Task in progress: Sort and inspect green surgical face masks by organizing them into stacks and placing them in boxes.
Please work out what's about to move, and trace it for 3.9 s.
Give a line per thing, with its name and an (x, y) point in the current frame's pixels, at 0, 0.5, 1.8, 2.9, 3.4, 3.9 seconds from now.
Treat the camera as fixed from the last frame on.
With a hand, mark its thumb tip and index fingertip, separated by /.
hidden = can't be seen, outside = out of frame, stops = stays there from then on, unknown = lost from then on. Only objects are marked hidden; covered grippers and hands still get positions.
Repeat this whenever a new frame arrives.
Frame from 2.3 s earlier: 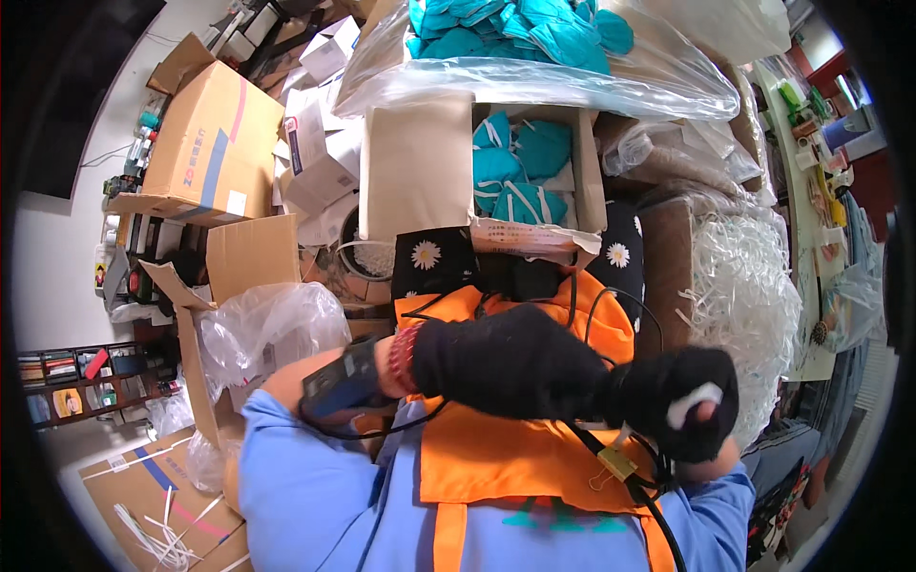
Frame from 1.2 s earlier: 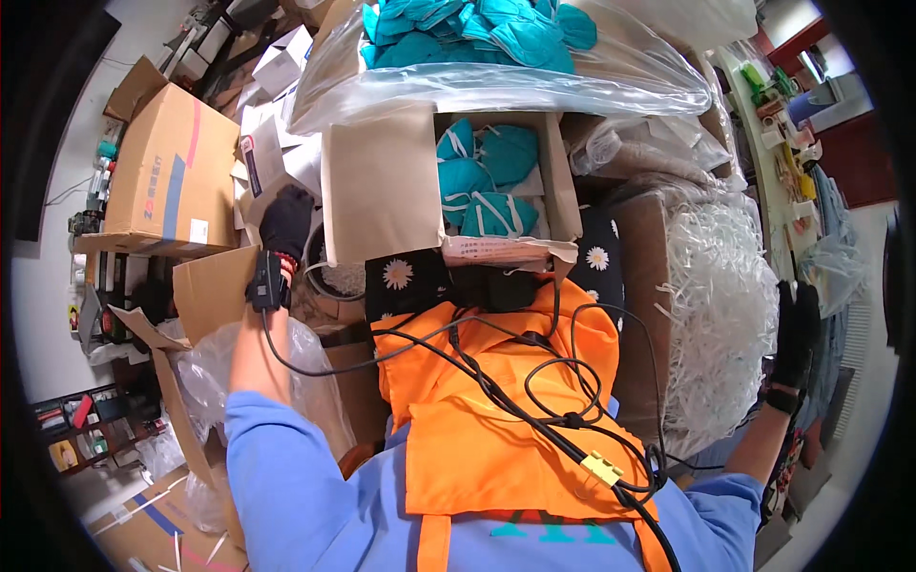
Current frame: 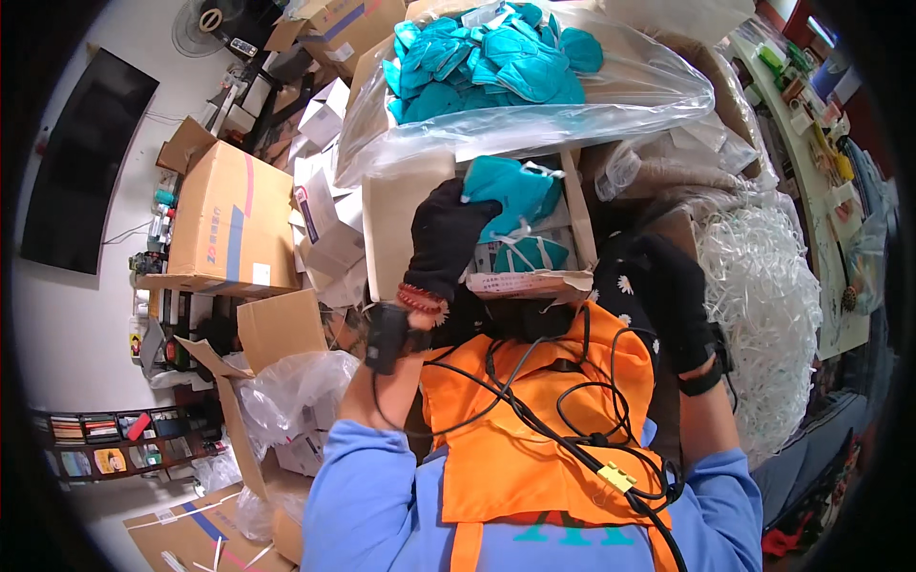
teal folded face mask: (510, 193) (528, 217) (534, 202) (531, 203) (541, 239) (542, 254)
bunch of white elastic mask straps: hidden hidden (538, 274) (534, 315) (597, 309) (611, 242)
left hand: (493, 207)/(483, 192) (530, 241)/(521, 213) (542, 225)/(542, 217) (549, 255)/(549, 242) (574, 275)/(578, 259) (579, 315)/(584, 291)
right hand: (630, 262)/(634, 250) (573, 231)/(574, 196) (595, 187)/(592, 175) (607, 228)/(587, 226) (595, 252)/(600, 250) (643, 215)/(624, 206)

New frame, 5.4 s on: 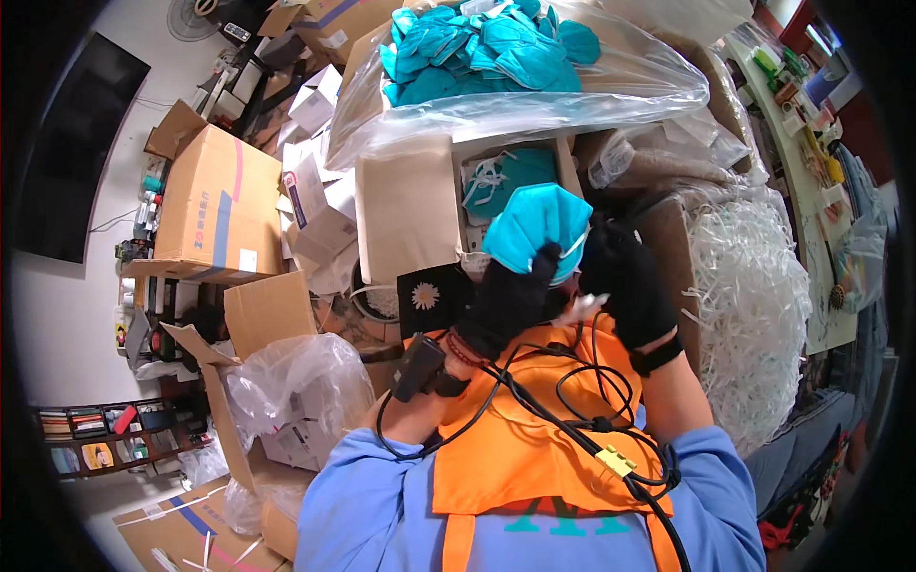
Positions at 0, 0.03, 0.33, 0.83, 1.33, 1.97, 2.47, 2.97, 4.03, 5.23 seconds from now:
teal folded face mask: (538, 229) (541, 233) (558, 252) (513, 200) (559, 260) (544, 208) (535, 216) (594, 281) (523, 241) (553, 212)
bunch of white elastic mask straps: (581, 305) (581, 296) (608, 248) (562, 252) (656, 252) (573, 303) (579, 300) (688, 224) (826, 226) (582, 283)
left hand: (548, 261)/(548, 244) (555, 268)/(554, 249) (586, 300)/(587, 268) (525, 225)/(528, 223) (563, 281)/(564, 264) (552, 243)/(548, 228) (540, 252)/(541, 238) (594, 309)/(600, 288) (529, 256)/(551, 246) (551, 259)/(553, 219)
right hand: (589, 248)/(581, 242) (600, 238)/(590, 230) (622, 222)/(616, 196) (579, 241)/(578, 242) (706, 199)/(700, 196) (565, 273)/(552, 268) (582, 274)/(555, 283) (700, 199)/(698, 184) (787, 233)/(793, 203) (571, 273)/(569, 267)

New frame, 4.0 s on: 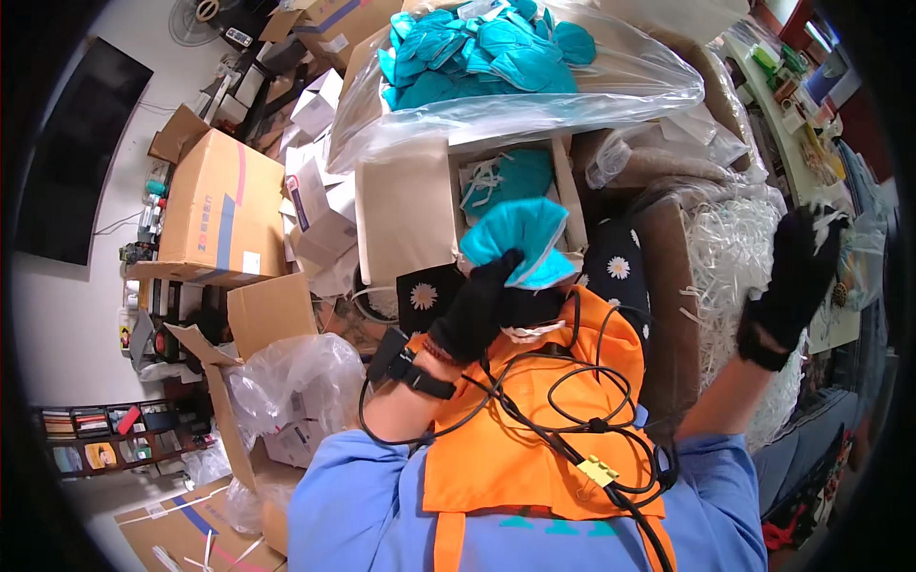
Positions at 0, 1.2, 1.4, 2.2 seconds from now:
teal folded face mask: (520, 240) (550, 211) (555, 230) (553, 76)
bunch of white elastic mask straps: (826, 225) (578, 281) (578, 288) (643, 228)
left hand: (524, 254)/(548, 245) (548, 258)/(549, 218) (557, 268)/(557, 231) (525, 52)/(543, 70)
right hand: (786, 232)/(793, 202) (566, 272)/(564, 266) (591, 260)/(589, 235) (652, 245)/(657, 211)

